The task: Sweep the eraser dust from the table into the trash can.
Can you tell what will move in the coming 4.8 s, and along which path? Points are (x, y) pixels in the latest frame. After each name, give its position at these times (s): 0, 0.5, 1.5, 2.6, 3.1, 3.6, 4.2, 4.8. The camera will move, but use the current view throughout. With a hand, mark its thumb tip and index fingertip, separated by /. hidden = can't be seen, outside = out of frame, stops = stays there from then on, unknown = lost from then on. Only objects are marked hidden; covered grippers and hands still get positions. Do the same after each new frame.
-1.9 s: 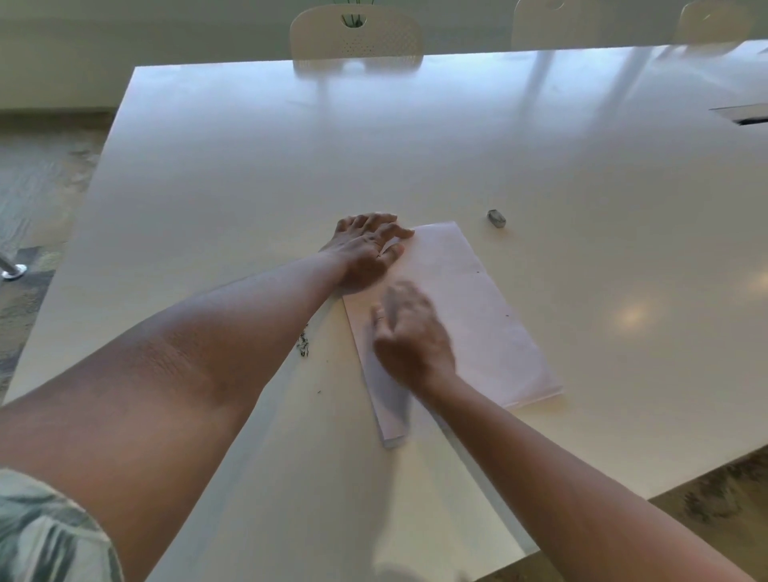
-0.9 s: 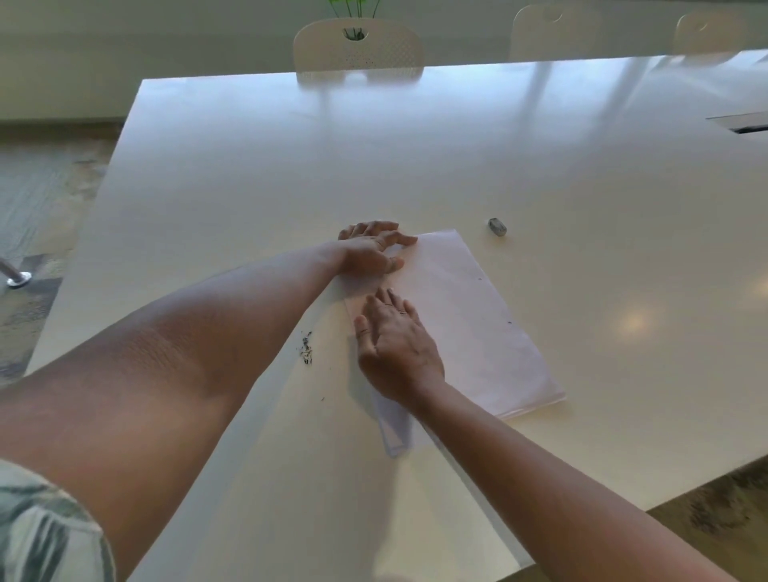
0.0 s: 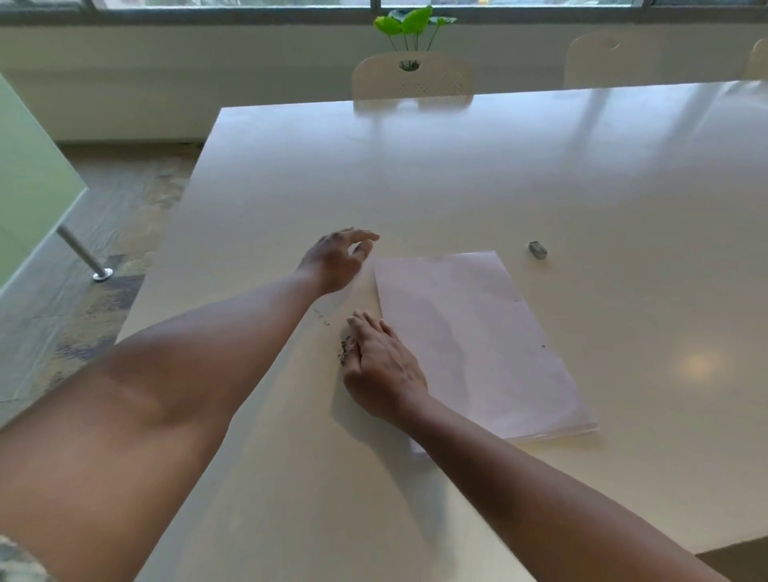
dark eraser dust: (344, 349) hidden hidden hidden hidden hidden hidden (309, 361)
left hand: (369, 242)/(379, 239) (291, 269)/(302, 257) (281, 288)/(291, 267) stops
right hand: (354, 340)/(351, 310) (329, 328)/(333, 302) (314, 342)/(300, 328) (289, 360)/(302, 323) (277, 353)/(294, 324) (277, 348)/(306, 318) (265, 343)/(291, 307) (325, 424)/(324, 326)

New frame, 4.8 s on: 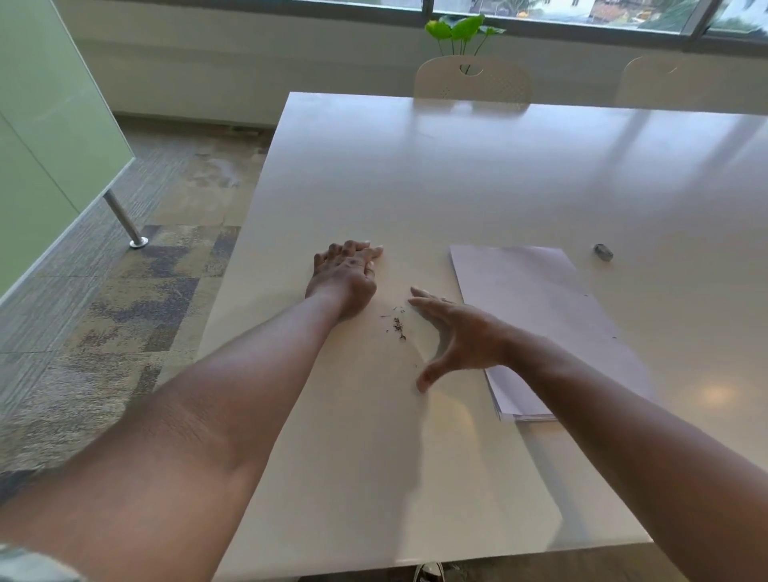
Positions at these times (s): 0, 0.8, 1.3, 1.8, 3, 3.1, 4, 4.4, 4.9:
right hand: (417, 382)/(409, 297) (393, 345)/(408, 280) (389, 306)/(403, 286) (376, 314)/(398, 288) (424, 303)/(413, 279) (426, 301)/(421, 283) (390, 328)/(403, 295) (393, 303)/(403, 296) (367, 315)/(372, 294)

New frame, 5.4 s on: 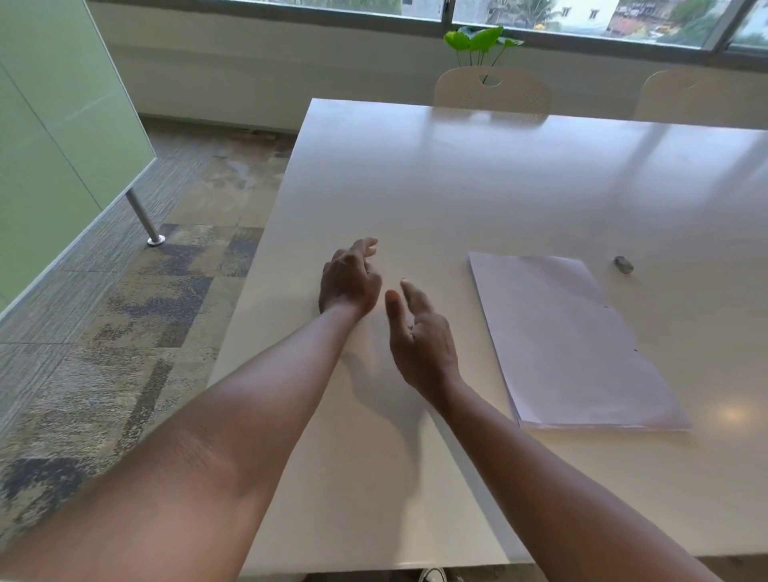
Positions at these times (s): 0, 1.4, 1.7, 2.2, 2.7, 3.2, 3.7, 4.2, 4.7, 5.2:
dark eraser dust: (410, 328) hidden (397, 329) (385, 327) (379, 331) (373, 334) (369, 336) (365, 339) (351, 341) (336, 343)
left hand: (358, 265)/(371, 239) (350, 294)/(367, 274) (338, 296)/(354, 274) (335, 298)/(356, 272) (303, 289)/(310, 265) stops
right hand: (387, 295)/(401, 282) (362, 329)/(397, 304) (374, 320)/(409, 303) (354, 333)/(394, 304) (334, 349)/(375, 304) (344, 338)/(388, 299) (356, 329)/(398, 296) (337, 341)/(374, 305) (338, 328)/(369, 300) (315, 343)/(340, 303)

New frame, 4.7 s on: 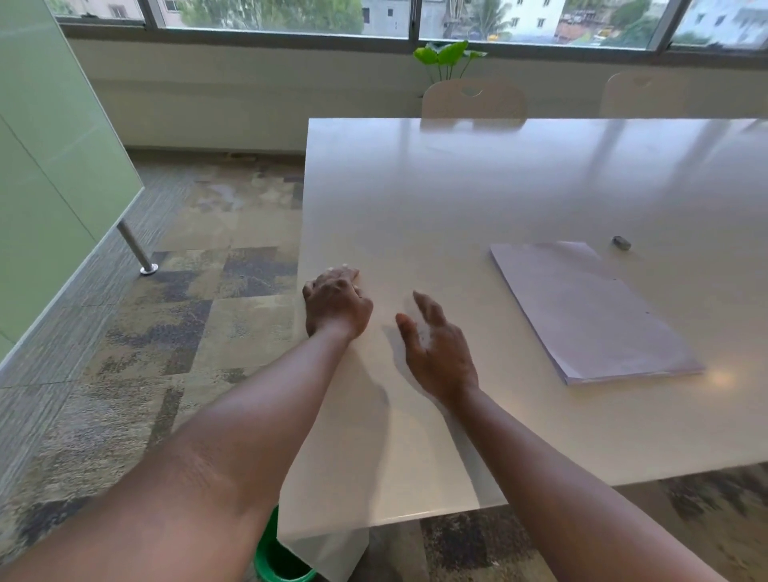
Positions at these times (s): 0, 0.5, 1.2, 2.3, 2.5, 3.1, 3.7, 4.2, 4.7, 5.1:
dark eraser dust: (408, 327) (396, 331) hidden (378, 336) hidden hidden hidden hidden hidden hidden
right hand: (402, 315)/(420, 290) (381, 331)/(395, 295) (376, 321)/(407, 298) (357, 328)/(386, 305) (341, 320)/(351, 297) (356, 330)/(374, 306) (354, 333)/(362, 304) (359, 334)/(378, 290) (360, 324)/(382, 285) (361, 321)/(381, 286)

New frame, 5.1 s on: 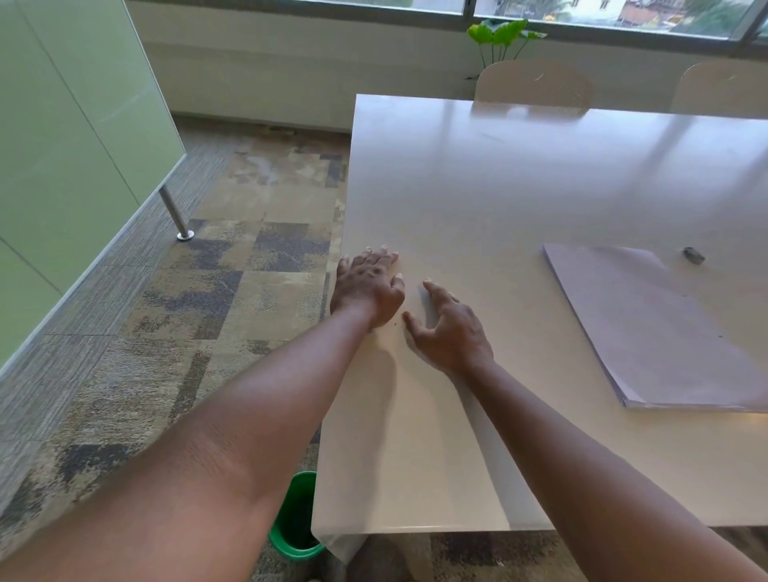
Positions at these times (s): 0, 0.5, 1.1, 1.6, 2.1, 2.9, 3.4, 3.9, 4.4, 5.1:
left hand: (397, 273)/(391, 249) (398, 274)/(392, 250) (386, 273)/(393, 251) stops
right hand: (406, 313)/(428, 278) (405, 330)/(421, 286) (395, 313)/(393, 288) (388, 334)/(389, 290) (386, 335)/(388, 285) (454, 321)/(461, 288) (373, 330)/(406, 290) (392, 316)/(403, 284) (380, 317)/(396, 285) (398, 309)/(400, 293)

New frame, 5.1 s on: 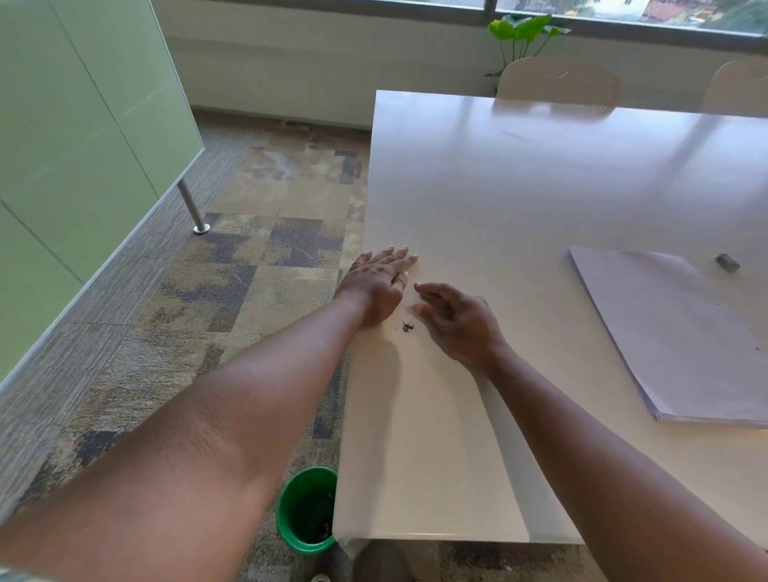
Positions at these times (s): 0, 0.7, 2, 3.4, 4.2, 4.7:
left hand: (402, 272)/(413, 251) (401, 272)/(412, 252) (385, 282)/(400, 261) (384, 292)/(397, 261) (386, 288)/(396, 260) (321, 292)/(332, 263)
right hand: (419, 310)/(421, 293) (410, 313)/(422, 280) (413, 311)/(416, 274) (411, 306)/(425, 278) (423, 302)/(424, 283) (341, 276)/(349, 253)

